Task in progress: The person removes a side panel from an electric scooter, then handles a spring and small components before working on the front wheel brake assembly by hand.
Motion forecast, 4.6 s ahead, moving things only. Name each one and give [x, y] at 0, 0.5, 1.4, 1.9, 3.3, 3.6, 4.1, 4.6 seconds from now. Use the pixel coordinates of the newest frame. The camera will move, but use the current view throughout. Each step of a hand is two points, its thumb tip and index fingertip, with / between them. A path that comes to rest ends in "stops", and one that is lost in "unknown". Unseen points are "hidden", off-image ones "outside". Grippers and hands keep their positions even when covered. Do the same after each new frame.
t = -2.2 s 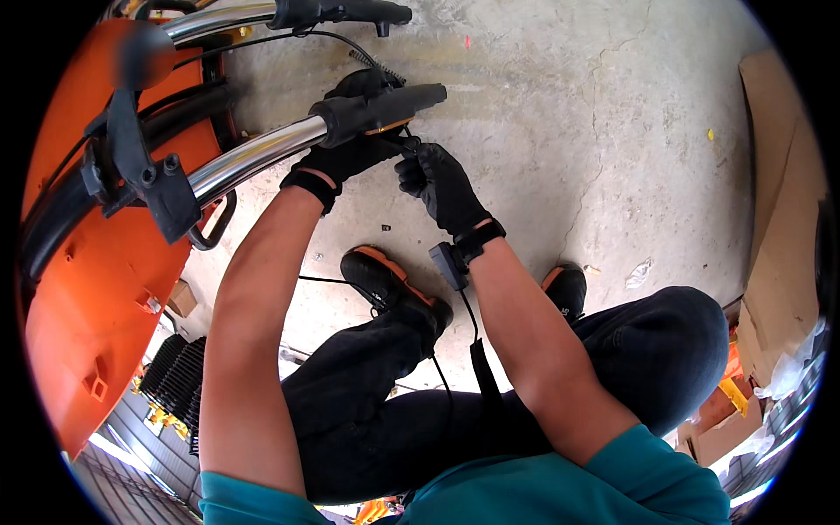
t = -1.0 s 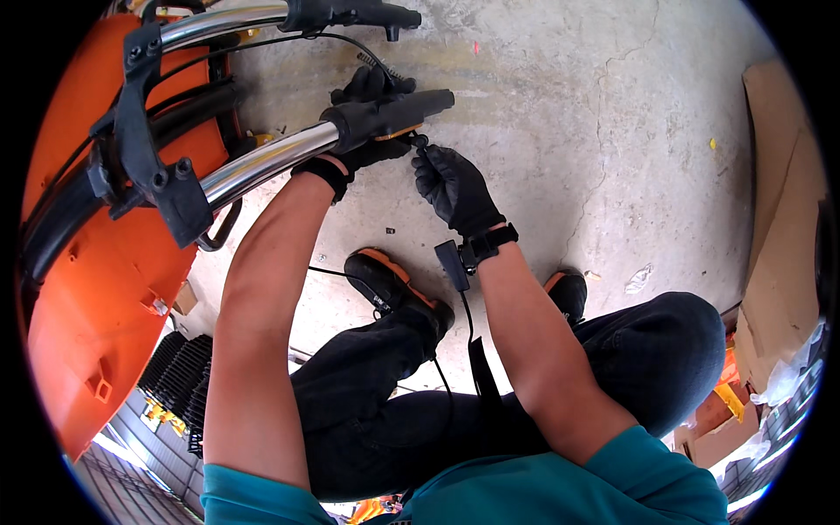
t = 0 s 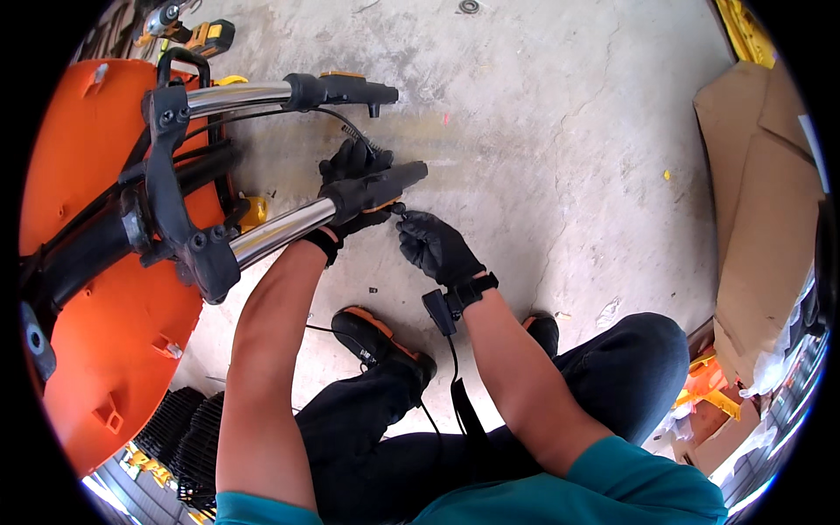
right hand: [416, 216]/[405, 217] [432, 213]/[415, 216] [454, 190]/[425, 205] [479, 186]/[448, 192] [472, 192]/[445, 196] [471, 198]/[450, 198] [428, 212]/[411, 223] [423, 222]/[411, 223]

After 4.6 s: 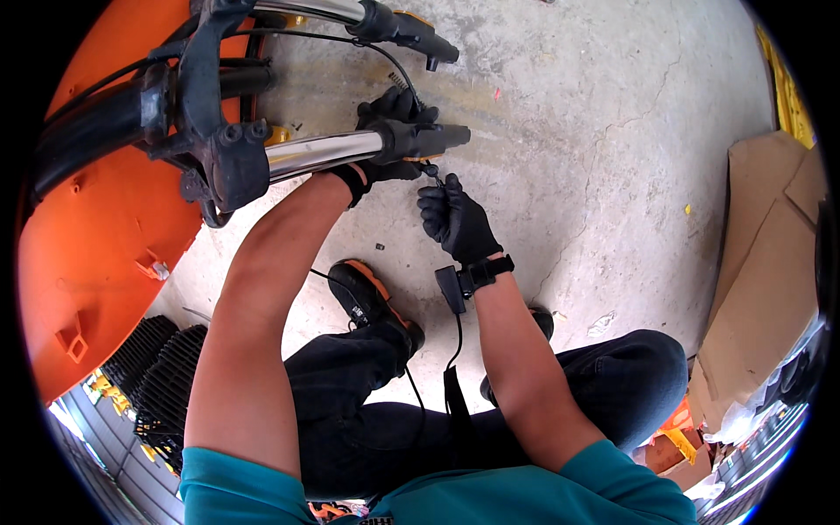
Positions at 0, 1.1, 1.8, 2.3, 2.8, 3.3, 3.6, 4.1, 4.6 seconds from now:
round black drum brake plate with lever: [395, 130] [389, 129] [390, 129] [388, 129] [398, 132] [391, 146] [388, 174] [388, 191] [395, 212]
left hand: [415, 157]/[428, 110] [388, 138]/[401, 105] [396, 147]/[412, 112] [406, 145]/[420, 107] [369, 127]/[371, 111] [371, 141]/[370, 126] [367, 156]/[371, 142] [364, 167]/[376, 151] [372, 193]/[381, 184]
right hand: [446, 189]/[433, 188] [444, 181]/[430, 191] [458, 183]/[455, 181] [426, 176]/[418, 174] [428, 169]/[419, 169] [430, 182]/[422, 178] [427, 202]/[419, 198] [427, 220]/[419, 218] [424, 241]/[424, 234]

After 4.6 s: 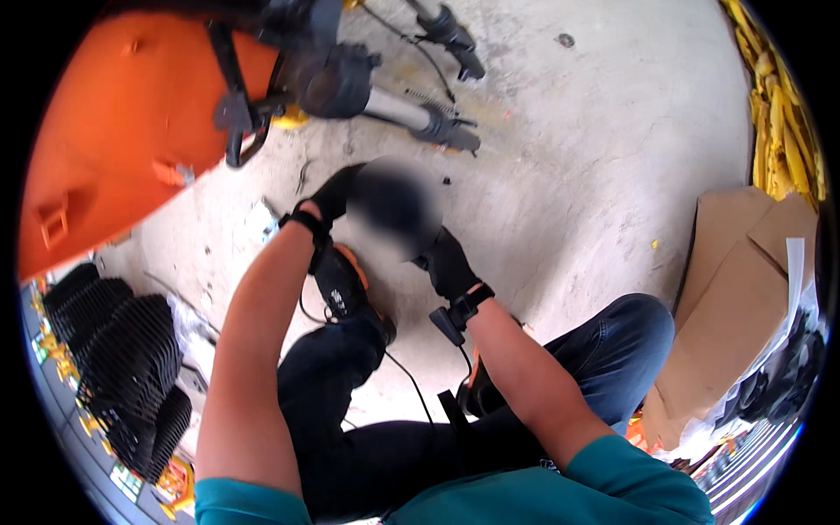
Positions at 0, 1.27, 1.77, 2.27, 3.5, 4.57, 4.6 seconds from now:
metal coil spring: [428, 101] hidden hidden hidden [423, 152] [423, 171] [425, 172]
black brake cable with threaded rod end: [450, 96] [450, 96] [450, 96] [438, 97] [444, 109] stops
left hand: [376, 182]/[385, 175] [395, 150]/[398, 144] [424, 131]/[430, 119] [443, 115]/[442, 111] [433, 141]/[442, 124] [425, 127]/[429, 121] [424, 123]/[428, 119]
right hand: [416, 236]/[416, 231] [465, 188]/[461, 186] [456, 194]/[448, 184] [486, 199]/[484, 188] [425, 170]/[421, 172] [421, 178]/[418, 165] [422, 179]/[419, 166]

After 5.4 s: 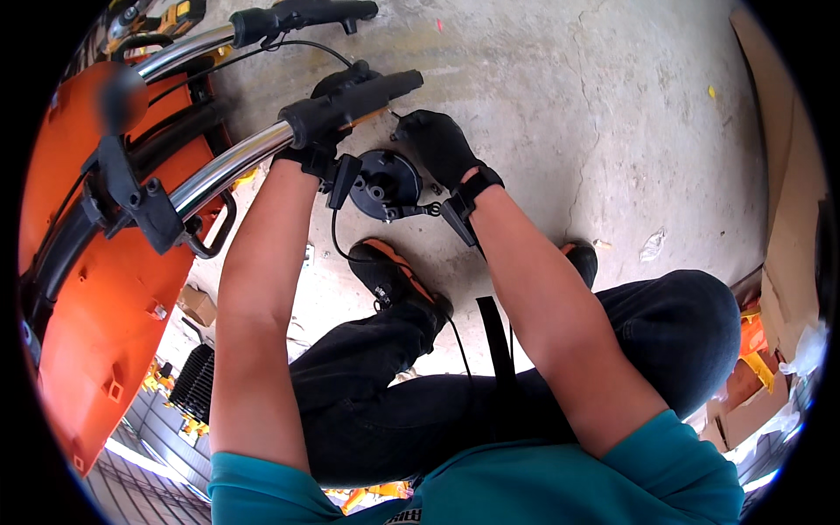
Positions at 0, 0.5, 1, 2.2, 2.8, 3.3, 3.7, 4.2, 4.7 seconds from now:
metal coil spring: [398, 136] [407, 135] [445, 126] [472, 118] [468, 138] [449, 149] [445, 152] [441, 147] [435, 157]
left hand: [362, 70]/[377, 78] [359, 85]/[373, 75] [353, 91]/[367, 78] [360, 90]/[382, 79] [362, 88]/[382, 76] [361, 85]/[379, 80] [361, 89]/[378, 79] [367, 79]/[382, 77] [365, 90]/[382, 76]
right hand: [406, 129]/[400, 135] [421, 131]/[408, 140] [465, 138]/[453, 128] [477, 142]/[451, 132] [470, 141]/[455, 135] [442, 156]/[434, 149] [436, 167]/[425, 157] [457, 179]/[444, 164] [451, 177]/[438, 162]

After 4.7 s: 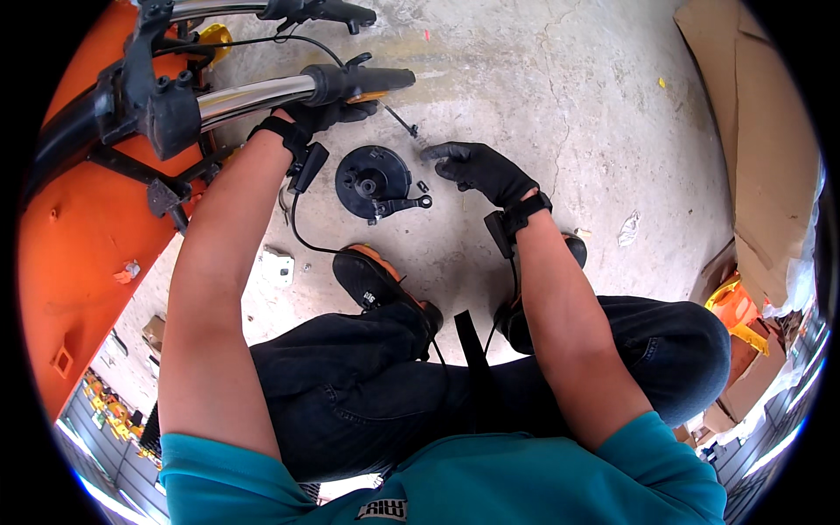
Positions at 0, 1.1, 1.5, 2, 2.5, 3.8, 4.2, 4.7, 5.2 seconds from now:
metal coil spring: [424, 152] [401, 133] [403, 145] [403, 151] [473, 130] [421, 164] stops
black brake cable with threaded rod end: [343, 66] hidden hidden hidden [362, 87] [331, 54] stops
left hand: [363, 84]/[375, 78] [387, 73]/[395, 58] [376, 63]/[379, 68] [367, 65]/[371, 75] [377, 74]/[378, 79] [367, 91]/[368, 74] [371, 95]/[373, 74] stops
right hand: [440, 170]/[426, 158] [423, 168]/[409, 162] [419, 167]/[409, 163] [418, 172]/[408, 166] [462, 135]/[452, 130] [434, 171]/[424, 165] [432, 170]/[423, 163] [436, 169]/[425, 162] [434, 165]/[422, 156]

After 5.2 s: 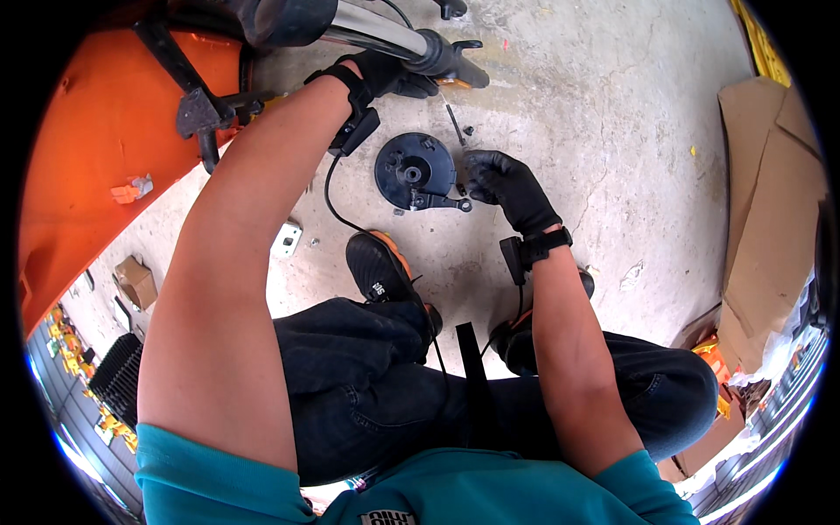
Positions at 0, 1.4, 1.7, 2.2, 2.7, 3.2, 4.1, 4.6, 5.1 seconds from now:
metal coil spring: [465, 164] [438, 88] [440, 87] [445, 114] [447, 110] [444, 109] [443, 96] hidden hidden
black brake cable with threaded rod end: [411, 28] [426, 41] [430, 60] [432, 84] [440, 85] [439, 84] [419, 32] [428, 43] [433, 47]
left hand: [440, 86]/[443, 65] [442, 59]/[448, 60] [453, 58]/[463, 62] [450, 51]/[450, 58] [471, 61]/[476, 61] [459, 67]/[469, 65] [446, 92]/[449, 96] [449, 80]/[457, 86] [447, 98]/[460, 91]
right hand: [480, 171]/[469, 159] [450, 103]/[440, 100] [450, 98]/[437, 97] [473, 146]/[459, 146] [456, 138]/[451, 143] [448, 136]/[441, 149] [448, 126]/[444, 138] stops

